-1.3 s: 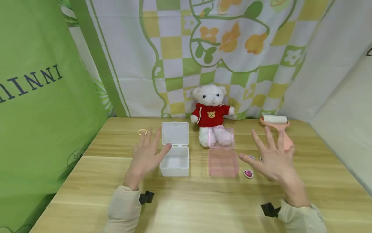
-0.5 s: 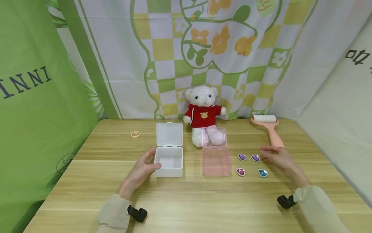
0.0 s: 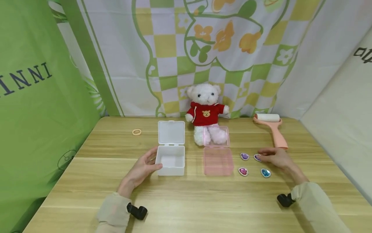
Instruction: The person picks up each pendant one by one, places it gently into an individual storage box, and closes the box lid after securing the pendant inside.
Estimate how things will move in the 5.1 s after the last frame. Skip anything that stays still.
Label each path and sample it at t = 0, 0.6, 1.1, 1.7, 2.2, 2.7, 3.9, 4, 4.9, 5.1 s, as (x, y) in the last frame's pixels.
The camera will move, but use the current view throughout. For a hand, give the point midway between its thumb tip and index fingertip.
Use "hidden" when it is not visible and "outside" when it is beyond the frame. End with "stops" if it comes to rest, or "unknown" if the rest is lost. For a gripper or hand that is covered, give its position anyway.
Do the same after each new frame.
purple teardrop gem pendant: (257, 157) (260, 156) (255, 148) (225, 144) (193, 144) (174, 150) (164, 163) (164, 164) stops
right hand: (259, 153) (260, 155) (257, 145) (228, 140) (198, 142) (176, 147) (168, 161) (169, 161) (167, 154) (174, 145)

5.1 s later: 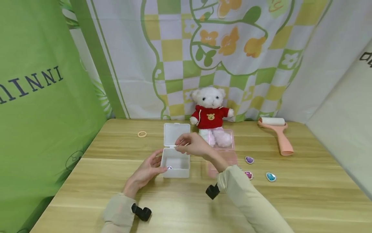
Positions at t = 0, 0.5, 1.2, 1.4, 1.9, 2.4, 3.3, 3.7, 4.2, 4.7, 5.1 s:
purple teardrop gem pendant: (249, 160) (249, 160) (249, 160) (249, 160) (249, 160) (250, 159) (249, 155) (245, 148) (226, 143) (200, 147) (185, 150)
right hand: (179, 147) (210, 143) (242, 148) (248, 150) (251, 154) (249, 159) (250, 153) (246, 146) (228, 142) (203, 145) (186, 148)

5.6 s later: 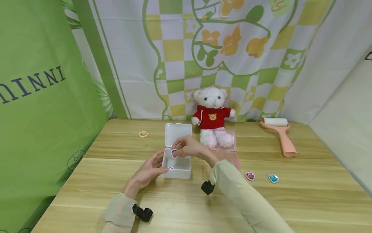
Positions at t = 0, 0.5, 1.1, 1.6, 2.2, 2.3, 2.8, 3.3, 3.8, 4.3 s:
purple teardrop gem pendant: (174, 153) (175, 161) (175, 163) (177, 165) stops
left hand: (171, 158) (170, 158) (170, 158) (170, 158) (170, 158) (170, 157) (192, 149) (218, 161) stops
right hand: (176, 152) (176, 159) (178, 160) (178, 161) (174, 161) (174, 159) (214, 142) (261, 156) (274, 166) (273, 174)

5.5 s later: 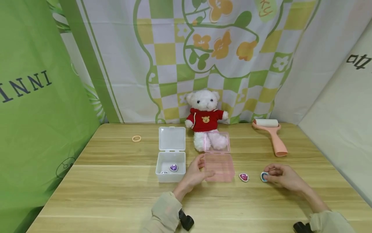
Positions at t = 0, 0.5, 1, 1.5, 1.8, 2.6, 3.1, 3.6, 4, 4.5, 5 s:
blue teardrop gem pendant: (265, 177) (258, 169) (245, 160) (233, 152) (225, 151) (209, 164) (209, 167) stops
right hand: (265, 173) (258, 165) (246, 156) (235, 149) (226, 148) (211, 161) (211, 163) (212, 164) (212, 163) (214, 163) (219, 158)

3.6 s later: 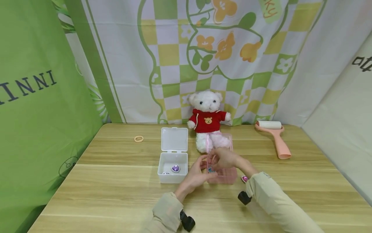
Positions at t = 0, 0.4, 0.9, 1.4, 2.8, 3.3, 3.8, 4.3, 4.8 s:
magenta teardrop gem pendant: (245, 179) (245, 179) (245, 179) (245, 179) (245, 179) (246, 179) (248, 179) (250, 176) (247, 164)
right hand: (214, 165) (215, 165) (216, 164) (221, 160) (250, 172) (247, 177) (249, 178) (250, 173) (248, 162)

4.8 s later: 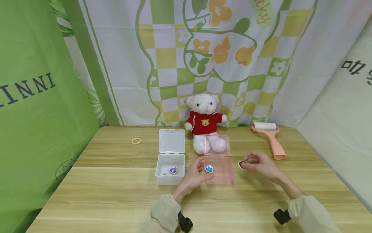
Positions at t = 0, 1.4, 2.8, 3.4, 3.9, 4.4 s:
magenta teardrop gem pendant: (243, 164) (219, 165) (218, 173) stops
left hand: (212, 165) (212, 165) (212, 165) (206, 156) (163, 159) (167, 164)
right hand: (244, 162) (220, 163) (220, 168) (208, 153) (188, 147) (187, 143)

